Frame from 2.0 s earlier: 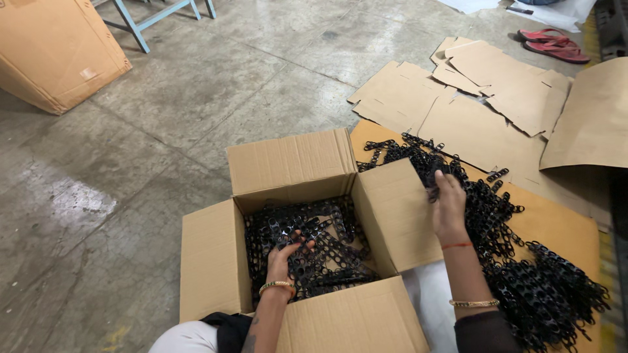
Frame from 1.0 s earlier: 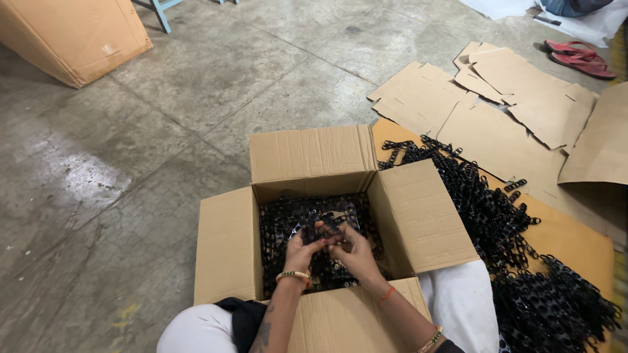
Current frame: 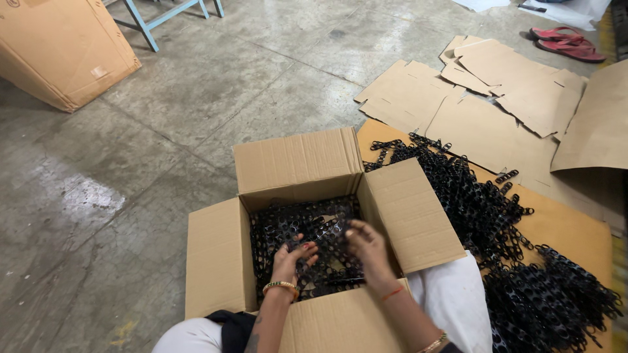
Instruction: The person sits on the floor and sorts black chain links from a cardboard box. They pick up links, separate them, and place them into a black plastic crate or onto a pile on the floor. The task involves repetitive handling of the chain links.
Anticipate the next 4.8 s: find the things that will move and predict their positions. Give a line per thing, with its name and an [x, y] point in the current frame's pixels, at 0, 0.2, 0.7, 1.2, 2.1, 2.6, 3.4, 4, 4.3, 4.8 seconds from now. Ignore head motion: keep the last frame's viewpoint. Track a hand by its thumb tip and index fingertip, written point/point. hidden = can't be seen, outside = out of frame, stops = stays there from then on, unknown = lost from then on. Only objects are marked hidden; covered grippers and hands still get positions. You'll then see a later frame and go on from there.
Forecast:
bunch of black chain links: [302, 251] [300, 251] [298, 238] [296, 244] hidden hidden hidden hidden hidden hidden
black chain link strip: [345, 233] [403, 192] hidden hidden hidden hidden hidden hidden hidden hidden
left hand: [304, 246]/[302, 236] [298, 246]/[303, 238] [302, 239]/[301, 229] [300, 243]/[308, 239] [312, 245]/[278, 219] [278, 238]/[272, 224] [288, 239]/[271, 239] [293, 240]/[280, 235] [290, 264]/[280, 244] [307, 287]/[300, 240]
right hand: [348, 232]/[349, 223] [410, 192]/[411, 184] [332, 244]/[339, 232] [377, 221]/[379, 213] [369, 230]/[369, 213] [368, 229]/[369, 221] [367, 230]/[369, 224] stops

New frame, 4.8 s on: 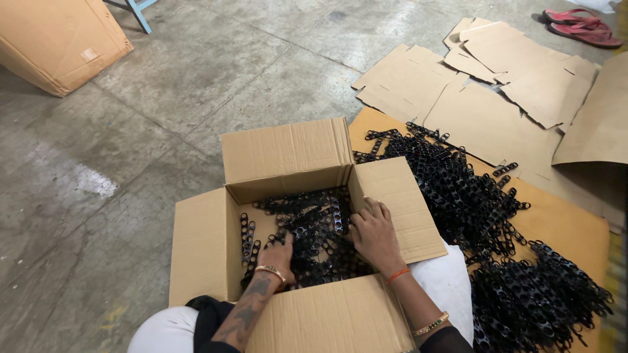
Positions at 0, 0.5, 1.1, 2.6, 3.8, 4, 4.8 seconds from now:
large bunch of black chain links: [292, 240] [295, 234] [268, 226] [257, 230] [251, 233] stops
black chain link strip: hidden hidden hidden hidden [324, 212] [361, 190] hidden
left hand: [292, 279]/[287, 232] [288, 263]/[277, 223] [277, 231]/[269, 225] stops
right hand: [352, 226]/[355, 222] [353, 227]/[356, 222] [296, 252]/[299, 239] [443, 195]/[440, 187] [326, 217]/[318, 210] [360, 204]/[362, 188] [330, 210]/[336, 206]

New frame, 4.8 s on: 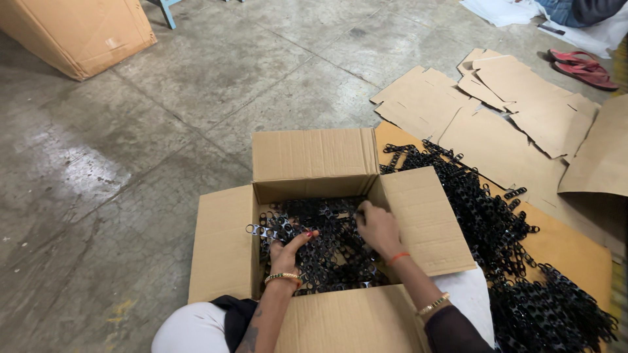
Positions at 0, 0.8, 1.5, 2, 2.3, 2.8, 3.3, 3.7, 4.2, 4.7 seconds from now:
large bunch of black chain links: [283, 231] [283, 231] [283, 237] [286, 235] [295, 237] [310, 235] [306, 233] [301, 228] [309, 228] [312, 230]
pair of black chain link strips: [361, 211] [380, 208] [427, 200] hidden hidden hidden hidden hidden hidden hidden
black chain link strip: hidden hidden hidden hidden hidden hidden [358, 239] [437, 184] hidden hidden
left hand: [308, 234]/[301, 228] [308, 234]/[300, 229] [308, 239]/[303, 233] [311, 239]/[305, 233] [316, 236]/[306, 234] [325, 241]/[312, 232] [320, 243]/[312, 233] [311, 240]/[308, 236] [322, 242]/[322, 233] [316, 237]/[314, 235]
right hand: [357, 214]/[362, 211] [382, 217]/[376, 222] [426, 214]/[421, 214] [409, 207]/[409, 198] [325, 254]/[327, 243] [325, 259]/[332, 250] [355, 241]/[349, 236] [443, 193]/[449, 181] [355, 237]/[358, 220] [335, 245]/[328, 237]

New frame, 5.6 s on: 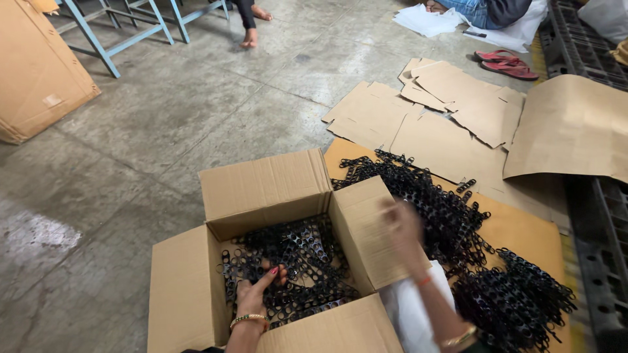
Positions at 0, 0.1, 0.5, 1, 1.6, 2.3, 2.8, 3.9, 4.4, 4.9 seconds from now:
large bunch of black chain links: [265, 267] [265, 266] [272, 258] [276, 264] [276, 265] [262, 278] [263, 277] [276, 256] [283, 261] [286, 266]
black chain link strip: hidden hidden hidden hidden hidden [321, 254] [455, 183] hidden hidden hidden
left hand: [275, 271]/[269, 266] [275, 270]/[269, 265] [275, 265]/[273, 269] [281, 267]/[270, 268] [276, 269]/[277, 262] [261, 274]/[264, 269] [270, 274]/[272, 270] [280, 271]/[285, 264] [282, 268]/[283, 262] [271, 265]/[276, 261]
right hand: [381, 214]/[381, 202] [319, 251]/[322, 240] [277, 279]/[278, 270] [285, 279]/[289, 269] [291, 275]/[290, 267] [320, 258]/[312, 254] [455, 197]/[451, 189] [294, 268]/[290, 258] [296, 262]/[298, 270] [295, 266]/[292, 260]

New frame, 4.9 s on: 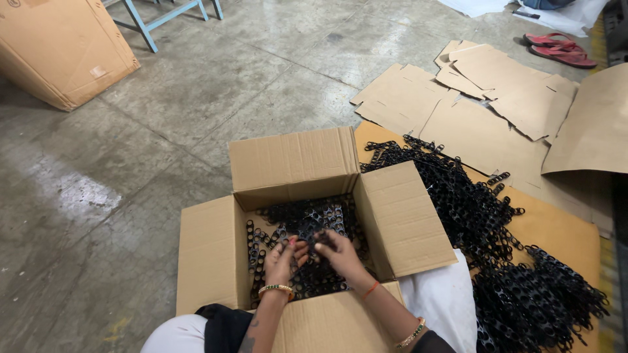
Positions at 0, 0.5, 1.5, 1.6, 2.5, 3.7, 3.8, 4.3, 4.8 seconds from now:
large bunch of black chain links: [306, 243] [447, 173] hidden hidden hidden hidden hidden hidden hidden
bunch of black chain links: hidden hidden [280, 240] [286, 241] [311, 247] [303, 241] [305, 242] [303, 244] [299, 249]
left hand: [292, 242]/[296, 238] [316, 255]/[282, 248] [287, 242]/[285, 239] [291, 238]/[288, 239] [316, 255]/[314, 249] [308, 245]/[312, 244] [313, 251]/[315, 249] [304, 248]/[302, 243] [302, 248]/[301, 245]
right hand: [315, 244]/[313, 238] [436, 170]/[450, 156] [320, 247]/[324, 236] [318, 239]/[320, 238] [321, 229]/[324, 233] [314, 248]/[312, 238] [317, 248]/[317, 234] [307, 258]/[307, 248] [314, 248]/[311, 244]

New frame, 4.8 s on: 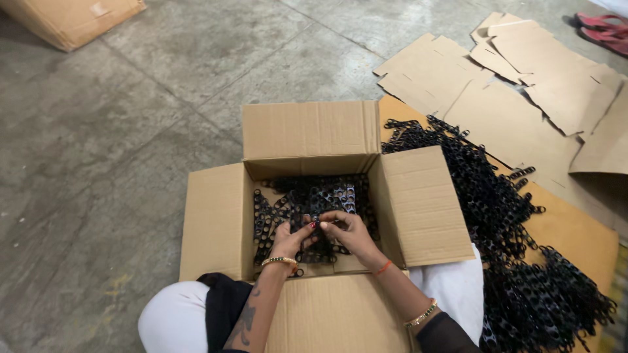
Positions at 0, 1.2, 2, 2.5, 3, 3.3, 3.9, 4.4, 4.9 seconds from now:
bunch of black chain links: [308, 226] [320, 218] [310, 216] [316, 213] [455, 151] hidden hidden hidden hidden
bunch of black chain links: hidden hidden hidden [309, 191] [309, 191] [309, 191] [307, 203] [309, 215] [304, 184]
left hand: [312, 224]/[310, 221] [321, 228]/[321, 224] [305, 217]/[307, 210] [313, 221]/[318, 213] [277, 209]/[283, 212] [270, 211]/[277, 211] [282, 217]/[275, 210] [281, 209]/[282, 211] [301, 203]/[302, 202]
right hand: [325, 226]/[322, 222] [333, 209]/[332, 208] [319, 226]/[326, 208] [320, 229]/[323, 212] [461, 168]/[464, 153] [383, 173]/[387, 160] [313, 231]/[313, 188] [319, 230]/[323, 205] [306, 198]/[305, 191]

